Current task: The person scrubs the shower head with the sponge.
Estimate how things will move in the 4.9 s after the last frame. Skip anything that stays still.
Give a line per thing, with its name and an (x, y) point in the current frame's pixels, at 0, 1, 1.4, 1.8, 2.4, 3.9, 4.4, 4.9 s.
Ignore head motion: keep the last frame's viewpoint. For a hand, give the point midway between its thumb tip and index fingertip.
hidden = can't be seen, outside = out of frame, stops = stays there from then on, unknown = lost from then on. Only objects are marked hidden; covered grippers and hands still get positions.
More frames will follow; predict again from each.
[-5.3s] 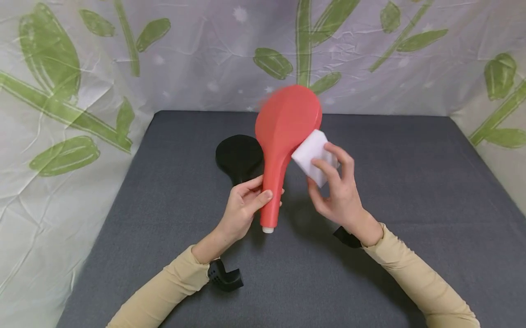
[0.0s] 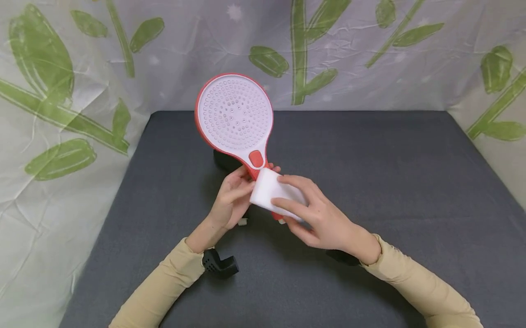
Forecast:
red shower head: (245, 140) (247, 143) (246, 142) (250, 153) (228, 146) (243, 151) (248, 149) (257, 154)
white sponge: (276, 193) (274, 193) (276, 211) (279, 169) (274, 210) (270, 186) (266, 205) (271, 195)
left hand: (256, 173) (258, 174) (256, 169) (261, 177) (249, 163) (254, 171) (251, 166) (257, 172)
right hand: (275, 209) (273, 211) (277, 226) (273, 184) (272, 222) (267, 200) (264, 218) (268, 207)

